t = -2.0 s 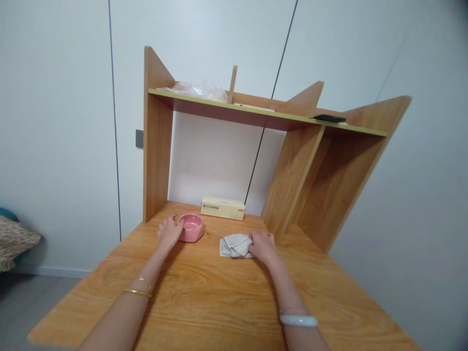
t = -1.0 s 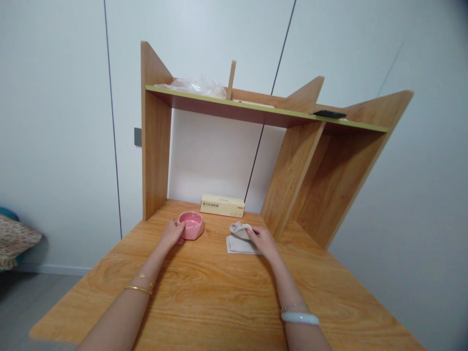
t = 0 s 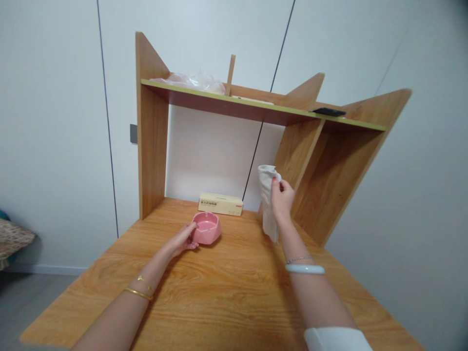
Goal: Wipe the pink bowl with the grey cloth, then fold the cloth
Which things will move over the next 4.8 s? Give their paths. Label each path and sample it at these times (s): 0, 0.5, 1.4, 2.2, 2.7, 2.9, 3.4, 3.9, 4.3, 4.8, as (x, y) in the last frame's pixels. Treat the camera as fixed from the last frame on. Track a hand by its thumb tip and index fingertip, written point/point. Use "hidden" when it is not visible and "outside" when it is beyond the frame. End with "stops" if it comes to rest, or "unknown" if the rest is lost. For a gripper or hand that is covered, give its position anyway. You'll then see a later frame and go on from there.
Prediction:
pink bowl: (206, 228) (210, 236) (211, 234) (214, 232) (214, 225) (214, 229) (216, 231) (215, 226) (215, 230) (214, 231)
grey cloth: (268, 201) (233, 226) (234, 239) (238, 240) (238, 241) stops
left hand: (200, 223)/(199, 230) (205, 228)/(203, 235) (211, 235)/(210, 220) (214, 233)/(203, 215) (218, 238)/(209, 223) (215, 240)/(210, 222) (217, 238)/(211, 220) (218, 238)/(208, 215) (214, 240)/(209, 215) (213, 239)/(211, 215)
right hand: (274, 180)/(270, 188) (230, 216)/(226, 220) (221, 234)/(229, 222) (230, 229)/(232, 217) (226, 227)/(237, 215) (228, 228)/(237, 213) (228, 230)/(235, 215) (227, 229)/(235, 217) (228, 231)/(237, 215) (227, 230)/(234, 212)

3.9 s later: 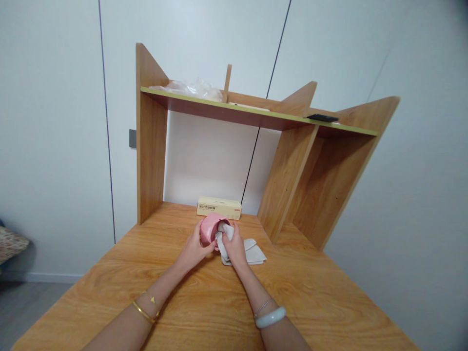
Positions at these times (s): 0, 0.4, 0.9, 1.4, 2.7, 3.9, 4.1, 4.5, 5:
pink bowl: (213, 231) (213, 235) (212, 236) (211, 241) (213, 239) (214, 235) (214, 235) (214, 229) (213, 235)

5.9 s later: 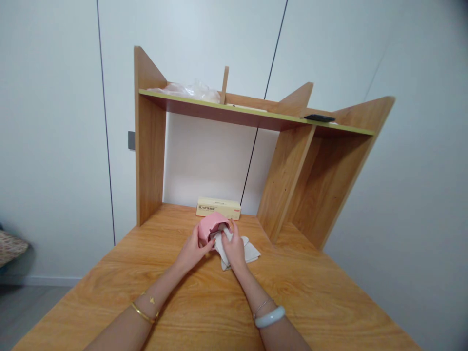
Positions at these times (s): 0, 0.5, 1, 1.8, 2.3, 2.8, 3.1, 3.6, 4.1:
pink bowl: (213, 229) (213, 238) (215, 229) (213, 237) (214, 231) (213, 237) (214, 231) (213, 237) (202, 232)
left hand: (214, 241)/(205, 223) (212, 243)/(209, 224) (215, 242)/(206, 222) (212, 242)/(209, 224) (213, 243)/(206, 223) (210, 245)/(208, 222) (214, 241)/(202, 218) (212, 246)/(208, 225) (196, 230)/(193, 226)

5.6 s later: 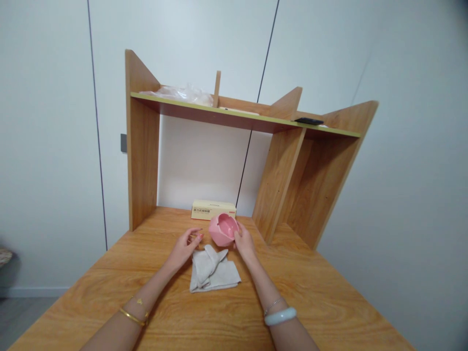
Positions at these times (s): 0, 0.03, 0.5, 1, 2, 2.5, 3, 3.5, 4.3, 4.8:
pink bowl: (223, 230) (226, 230) (240, 235) stops
grey cloth: (213, 270) (213, 270) (213, 270) (213, 271) (224, 273) (224, 270) (219, 268) (221, 268) (218, 295) (220, 287)
left hand: (203, 236)/(201, 231) (202, 237)/(202, 233) (208, 248)/(206, 252) (212, 256)/(212, 250) (188, 250)/(192, 239) (188, 254)/(198, 245) (190, 257)/(199, 253) (179, 270)/(184, 264) (153, 303)/(158, 306) (179, 253)/(182, 256)
right hand: (234, 232)/(231, 223) (237, 232)/(235, 223) (250, 234)/(248, 229) unknown

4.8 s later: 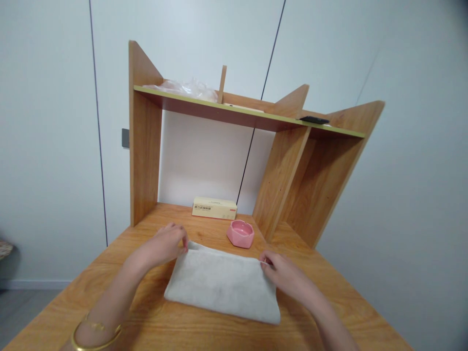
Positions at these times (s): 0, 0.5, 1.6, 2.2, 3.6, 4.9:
grey cloth: (223, 283) (223, 272) (224, 275) (232, 282) (234, 280) (202, 272)
left hand: (182, 249)/(185, 251) (184, 248)/(188, 245) (179, 282)/(177, 276) (179, 274)/(185, 273) (197, 265)/(200, 258) (176, 243)/(178, 243)
right hand: (265, 265)/(262, 269) (259, 270)/(254, 267) (283, 306)/(275, 299) (286, 298)/(284, 302) (263, 270)/(266, 271) (183, 262)/(189, 244)

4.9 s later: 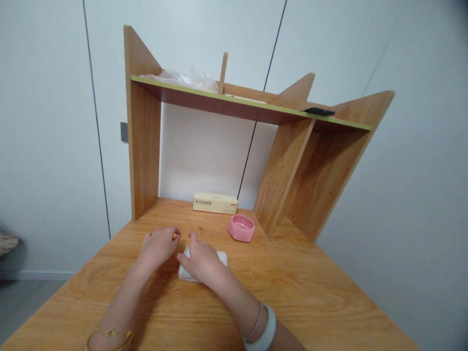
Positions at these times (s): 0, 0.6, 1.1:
grey cloth: (203, 265) (204, 269) (244, 248)
left hand: (177, 237)/(179, 237) (183, 275)/(190, 266) (195, 240)/(198, 237)
right hand: (184, 256)/(190, 239) (222, 286)/(214, 274) (262, 261)/(254, 255)

